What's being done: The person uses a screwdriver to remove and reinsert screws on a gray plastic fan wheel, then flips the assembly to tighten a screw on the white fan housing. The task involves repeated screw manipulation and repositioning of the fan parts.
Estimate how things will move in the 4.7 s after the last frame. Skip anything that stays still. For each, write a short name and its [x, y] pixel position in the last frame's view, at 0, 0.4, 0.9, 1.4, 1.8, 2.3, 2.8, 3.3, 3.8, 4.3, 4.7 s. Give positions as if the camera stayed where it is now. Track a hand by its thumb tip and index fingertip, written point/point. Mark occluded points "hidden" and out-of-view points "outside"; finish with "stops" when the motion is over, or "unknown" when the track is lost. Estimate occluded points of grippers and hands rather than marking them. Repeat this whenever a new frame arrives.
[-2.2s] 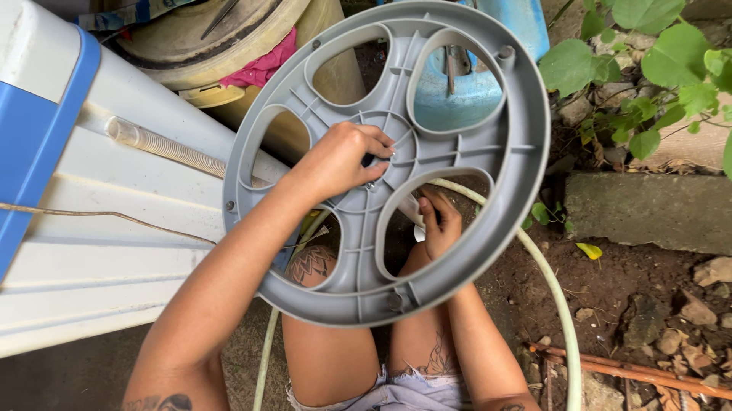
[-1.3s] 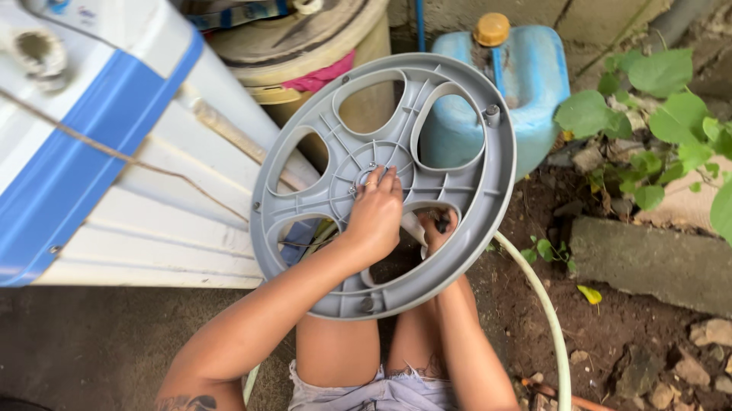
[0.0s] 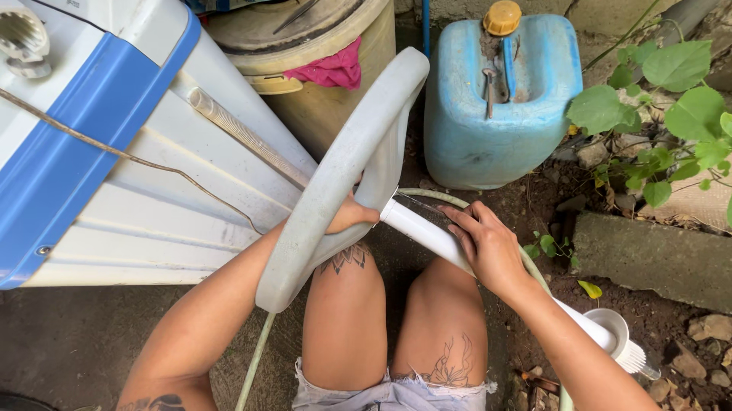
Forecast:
gray round fan base with white pole: [364, 188] [362, 189] [355, 199] [380, 205] [421, 181] [435, 202] [455, 221] [457, 226] [448, 222] stops
black-handled screwdriver: [440, 212] [441, 214] [443, 227] [450, 249] hidden hidden hidden hidden hidden hidden hidden
left hand: [379, 218]/[374, 180] [379, 219]/[381, 195] [375, 222]/[372, 185] [393, 230]/[398, 210] [430, 226]/[447, 195] [435, 257]/[462, 214] [456, 223]/[483, 196] [462, 223]/[487, 213] [453, 218]/[487, 200] [455, 217]/[491, 200] [451, 217]/[495, 194]
right hand: [455, 230]/[445, 208] [452, 233]/[445, 211] [456, 238]/[459, 229] [460, 243]/[452, 246] [450, 230]/[444, 217] [459, 240]/[450, 223] [482, 239]/[471, 212] [500, 245]/[476, 223] [494, 252]/[470, 238] [482, 236]/[464, 219] [495, 245]/[483, 250]

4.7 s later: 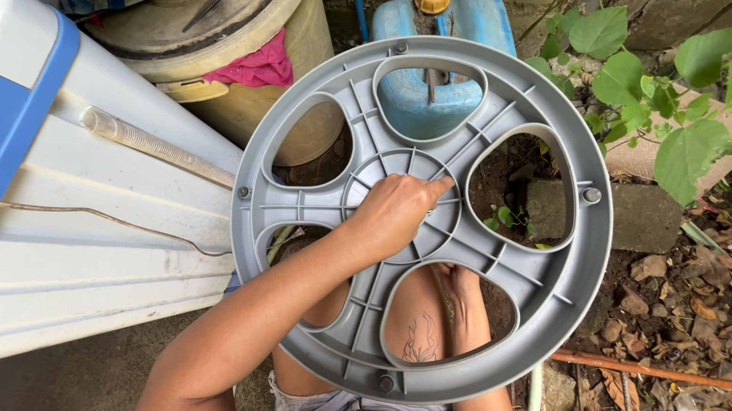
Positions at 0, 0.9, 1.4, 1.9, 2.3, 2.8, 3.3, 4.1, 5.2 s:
gray round fan base with white pole: [409, 209] [411, 209] [412, 206] [414, 208] [416, 209] [417, 209] [414, 210] [413, 211] [430, 167]
left hand: [407, 205]/[447, 177] [408, 207]/[446, 167] [421, 191]/[437, 172] [426, 184]/[444, 156] [433, 181]/[447, 161] [432, 182]/[447, 163] [434, 180]/[447, 165] [427, 180]/[441, 166] [414, 197]/[425, 190]
right hand: [454, 224]/[443, 231] [460, 229]/[453, 229] [460, 234]/[458, 225] [464, 221]/[447, 225] [466, 226]/[456, 228] [443, 220]/[438, 221] [448, 220]/[444, 219] [443, 227]/[438, 235] [436, 254]/[427, 242]

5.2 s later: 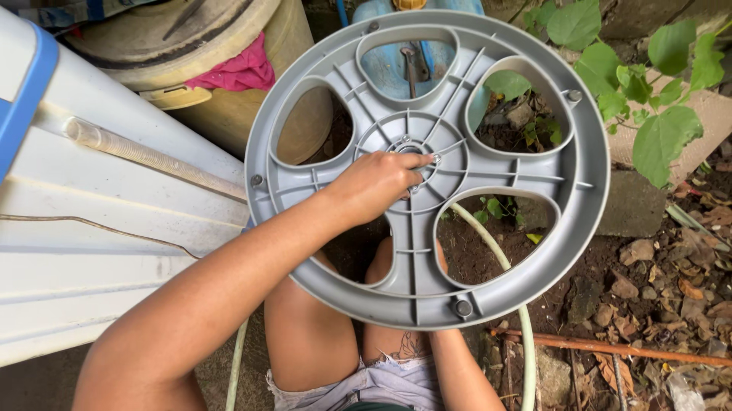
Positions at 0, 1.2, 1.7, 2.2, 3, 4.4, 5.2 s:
gray round fan base with white pole: [416, 163] [405, 179] [346, 199] [346, 219] [340, 236] [328, 258] [325, 251]
black-handled screwdriver: hidden hidden [405, 217] [383, 192] [431, 244] [436, 265] [425, 260]
left hand: [401, 194]/[411, 186] [400, 203]/[408, 199] [363, 197]/[370, 201] [349, 214]/[356, 216] [344, 250]/[353, 249] [338, 298]/[346, 289] [336, 299]/[344, 288]
right hand: [426, 248]/[418, 238] [416, 235]/[419, 212] [368, 220]/[388, 179] [395, 227]/[384, 199] [471, 261]/[448, 232] [469, 275]/[478, 260] [458, 277]/[476, 263]

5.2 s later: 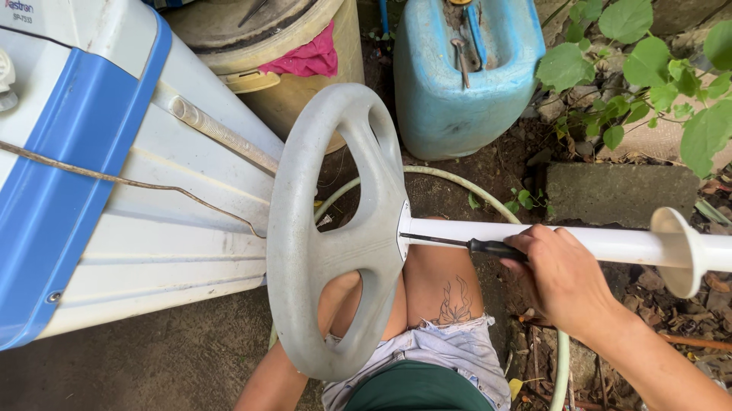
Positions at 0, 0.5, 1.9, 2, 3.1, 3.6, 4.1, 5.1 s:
gray round fan base with white pole: [366, 234] [367, 232] [421, 179] [429, 174] [486, 174] [436, 194] [349, 228] [384, 215]
black-handled screwdriver: [469, 244] [467, 239] [455, 243] [452, 241] hidden hidden [382, 234] [445, 264]
left hand: [378, 280]/[384, 270] [378, 277]/[384, 265] [439, 186]/[441, 155] [445, 184]/[447, 153] [457, 198]/[487, 191] [412, 217]/[425, 200] [352, 246]/[356, 237] [390, 217]/[396, 211]
right hand: [502, 260]/[520, 248] [497, 256]/[512, 241] [450, 227]/[436, 224] [448, 223]/[434, 220] [470, 223]/[463, 208] [447, 231]/[438, 218] [373, 238]/[370, 233] [451, 268]/[441, 271]

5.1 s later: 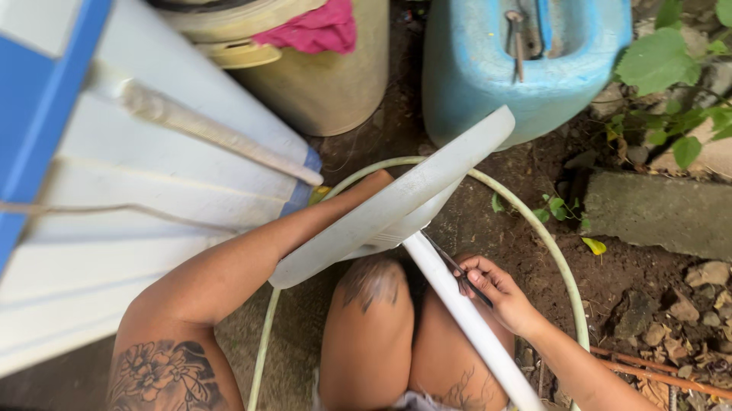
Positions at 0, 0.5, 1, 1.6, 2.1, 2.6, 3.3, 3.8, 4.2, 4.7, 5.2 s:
gray round fan base with white pole: [398, 211] [396, 225] [399, 236] [396, 242] [402, 243] stops
black-handled screwdriver: [460, 271] [471, 268] [486, 271] [470, 276] [473, 269] [486, 290] [488, 288] [484, 288] [484, 285] [484, 300] [487, 290]
left hand: [405, 214]/[411, 208] [411, 238]/[417, 232] [409, 249]/[417, 239] [401, 257]/[407, 248] [415, 251]/[421, 243] [415, 254]/[422, 244] [417, 252]/[427, 240] [416, 251]/[426, 240] [417, 251]/[427, 242] [413, 250]/[423, 242] [411, 247]/[422, 241]
right hand: [466, 276]/[454, 276] [480, 263]/[467, 272] [491, 283]/[479, 269] [486, 302]/[477, 271] [514, 308]/[488, 273] [508, 318]/[506, 287] [531, 325]/[523, 298] [503, 298]/[507, 296] [532, 321]/[513, 293] [502, 317]/[506, 296] [502, 309]/[504, 297]

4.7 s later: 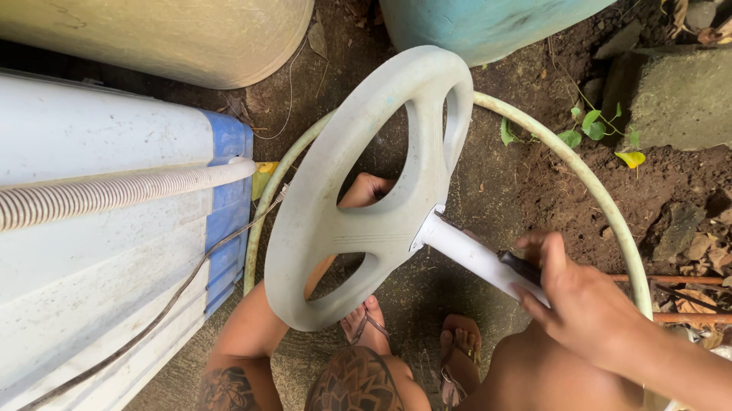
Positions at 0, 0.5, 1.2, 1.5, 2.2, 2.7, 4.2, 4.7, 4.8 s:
black-handled screwdriver: [503, 258] [505, 247] [493, 262] [492, 270] [493, 261] [491, 269] [486, 282] stops
left hand: [403, 216]/[413, 199] [400, 215]/[412, 198] [395, 271]/[384, 266] [398, 268]/[393, 258] [403, 269]/[399, 253] [398, 269]/[393, 259] [399, 267]/[394, 259] [402, 266]/[400, 255] [402, 266]/[401, 253]
right hand: [530, 279]/[530, 248] [530, 271]/[528, 251] [519, 286]/[517, 263] [516, 291]/[516, 270] [559, 298]/[524, 259] [537, 302]/[529, 274] [522, 331]/[508, 294] [505, 299]/[496, 299] [503, 300]/[494, 298]

